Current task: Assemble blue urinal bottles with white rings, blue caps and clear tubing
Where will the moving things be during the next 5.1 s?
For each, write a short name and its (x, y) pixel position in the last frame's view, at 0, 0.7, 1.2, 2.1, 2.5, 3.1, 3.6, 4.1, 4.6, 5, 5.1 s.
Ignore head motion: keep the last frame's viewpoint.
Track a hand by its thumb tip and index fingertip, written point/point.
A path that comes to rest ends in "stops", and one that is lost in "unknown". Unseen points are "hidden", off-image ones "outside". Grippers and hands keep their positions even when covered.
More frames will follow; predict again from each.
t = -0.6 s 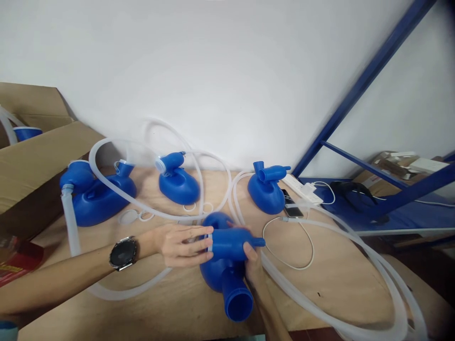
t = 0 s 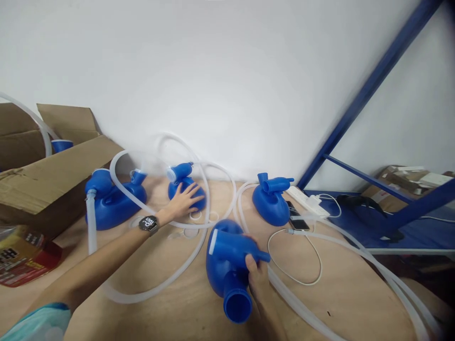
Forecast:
blue urinal bottle: (227, 271) (227, 271) (220, 269) (209, 273) (215, 272) (220, 273) (217, 272) (217, 269) stops
blue receiver cap with handle: (236, 247) (237, 247) (222, 245) (218, 226) (231, 221) (231, 226) (235, 226) (236, 226) (237, 225) (248, 229) (251, 229)
white ring: (213, 242) (213, 244) (199, 238) (204, 210) (214, 206) (214, 219) (218, 218) (218, 217) (221, 216) (233, 214) (236, 213)
white ring: (195, 214) hidden hidden (178, 275) (178, 274) hidden hidden hidden hidden (188, 241) (188, 239)
left hand: (196, 206)/(203, 196) (199, 217)/(201, 211) (200, 215)/(202, 212) (171, 284)/(185, 261) (171, 283)/(187, 265) (173, 321)/(181, 306) (177, 286)/(178, 282) (170, 323)/(175, 320) (193, 268)/(205, 265) (198, 237)/(200, 243) (199, 236)/(200, 242)
right hand: (245, 250)/(243, 235) (236, 261)/(242, 236) (217, 264)/(228, 226) (208, 235)/(226, 218) (221, 226)/(235, 215) (228, 232)/(235, 219) (230, 230)/(238, 219) (229, 229)/(239, 220) (231, 228)/(238, 223) (242, 232)/(254, 223) (242, 233)/(257, 225)

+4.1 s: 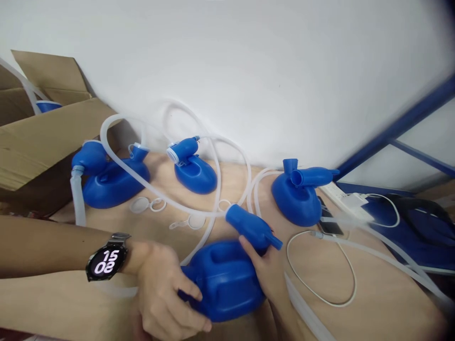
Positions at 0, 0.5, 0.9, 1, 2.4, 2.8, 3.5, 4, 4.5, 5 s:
blue urinal bottle: (225, 281) (228, 289) (229, 286) (230, 287) (229, 274) (227, 271) (220, 263) (222, 274) (227, 279) (227, 279)
blue receiver cap with handle: (252, 227) (255, 227) (269, 235) (273, 236) (274, 254) (273, 255) (263, 245) (271, 254) (272, 253) (268, 219)
white ring: (230, 212) (234, 212) (250, 213) (255, 212) (270, 218) (271, 220) (263, 211) (264, 217) (261, 217) (260, 185)
white ring: hidden hidden (184, 252) (185, 251) (186, 252) (188, 250) (179, 234) (175, 249) (180, 253) (180, 253)
translucent lid with strap: (140, 205) (140, 205) (140, 205) (140, 205) (140, 205) (140, 205) (141, 203) (142, 202) (135, 210) (147, 219)
left hand: outside/(168, 338) (193, 283)/(209, 281) (202, 240)/(205, 246) (203, 239)/(205, 244) (214, 198)/(221, 203) (227, 211)/(228, 203) (146, 194)/(151, 186) (146, 203)/(148, 204) (136, 219)/(135, 216) (171, 217)/(166, 197)
right hand: (244, 232)/(256, 218) (247, 232)/(254, 223) (262, 241)/(276, 226) (263, 243)/(281, 229) (261, 262)/(286, 247) (259, 264)/(283, 248) (249, 250)/(274, 238) (260, 262)/(282, 244) (259, 260)/(285, 245) (254, 235)/(280, 210)

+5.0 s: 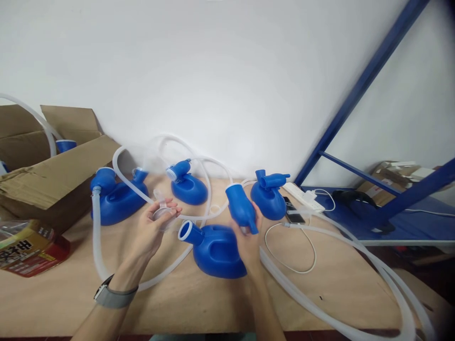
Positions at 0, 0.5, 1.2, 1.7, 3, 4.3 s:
blue receiver cap with handle: (241, 207) (229, 250) (229, 272) (217, 287) (237, 328) (234, 287)
translucent lid with strap: (163, 210) (211, 227) (224, 253) hidden (216, 292) (213, 263)
left hand: (179, 208)/(172, 200) (199, 235)/(212, 212) (212, 277)/(229, 240) (204, 237)/(209, 228) (219, 333)/(244, 306) (227, 249)/(234, 252)
right hand: (232, 216)/(249, 201) (245, 244)/(219, 246) (248, 263)/(216, 265) (207, 313)/(220, 265) outside/(228, 279) (217, 306)/(227, 261)

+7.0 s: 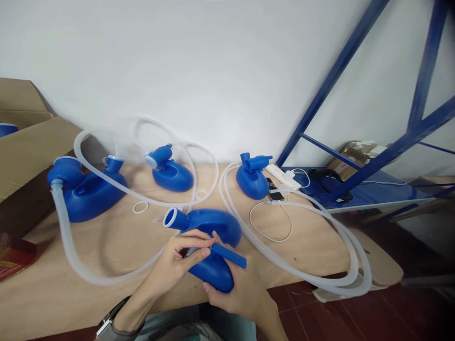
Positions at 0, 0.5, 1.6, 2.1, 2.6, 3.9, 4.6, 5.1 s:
blue receiver cap with handle: (211, 268) (212, 252) (122, 223) (100, 231) (67, 244) (134, 230) (130, 236) (127, 240)
white ring: hidden (186, 252) (96, 238) (69, 254) (25, 280) (105, 251) (100, 258) (97, 262)
translucent lid with strap: (188, 252) (185, 251) (93, 239) (66, 256) (22, 283) (102, 252) (98, 259) (95, 264)
clear corrugated tube: (354, 242) (354, 242) (354, 242) (354, 242) (339, 221) (332, 204) (310, 214) (301, 213)
left hand: (212, 247)/(217, 241) (198, 260)/(196, 223) (122, 231)/(97, 224) unknown
right hand: (208, 282)/(209, 233) (218, 248)/(226, 217) (243, 228)/(245, 220) (285, 198)/(291, 188) (288, 180)/(289, 178) (305, 82)/(320, 56) (231, 181)/(232, 177) (233, 171)/(231, 163)

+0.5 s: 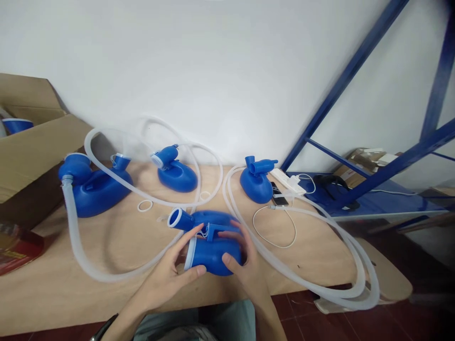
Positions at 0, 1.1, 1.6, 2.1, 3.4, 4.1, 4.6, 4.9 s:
blue receiver cap with handle: (216, 255) (127, 221) (106, 228) (75, 239) (139, 229) (135, 234) (132, 238) (140, 223)
white ring: (191, 254) (102, 235) (76, 249) (35, 273) (110, 248) (105, 254) (102, 259) (111, 241)
translucent lid with strap: (189, 253) (99, 236) (73, 251) (32, 275) (108, 249) (103, 256) (100, 261) (109, 242)
clear corrugated tube: (360, 253) (360, 253) (360, 253) (347, 231) (342, 213) (319, 223) (313, 222) (320, 226)
left hand: (202, 263)/(200, 225) (127, 229)/(103, 221) unknown
right hand: (222, 251)/(231, 220) (246, 232)/(248, 224) (290, 204)/(296, 194) (293, 186)/(294, 183) (315, 88)/(332, 63) (236, 184)/(236, 180) (238, 174)/(236, 166) (273, 232)/(264, 216)

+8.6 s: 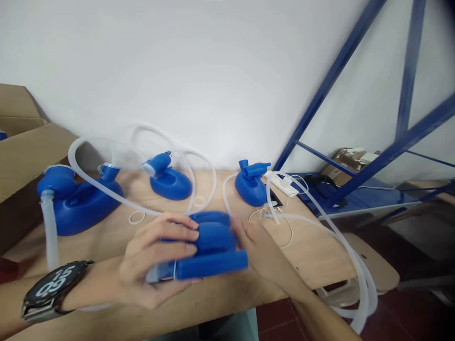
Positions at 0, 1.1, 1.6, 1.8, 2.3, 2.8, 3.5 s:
blue receiver cap with handle: (203, 246) (158, 178) (157, 179) (153, 177) (146, 172) (131, 166) (153, 175)
white ring: hidden (125, 177) (120, 176) (118, 176) (112, 175) (94, 173) (117, 176)
translucent lid with strap: (154, 274) (122, 177) (119, 180) (116, 179) (109, 175) (91, 174) (115, 176)
clear corrugated tube: (366, 303) (280, 201) (252, 183) (271, 193) (273, 185) (257, 200) (252, 198)
left hand: (197, 272)/(191, 245) (153, 180)/(142, 168) (148, 189)/(147, 176) unknown
right hand: (227, 214)/(240, 246) (193, 183)/(190, 183) (196, 182)/(196, 183) (197, 183)/(197, 186) (214, 180)/(205, 171) (201, 175)/(203, 162) (194, 180)/(189, 193)

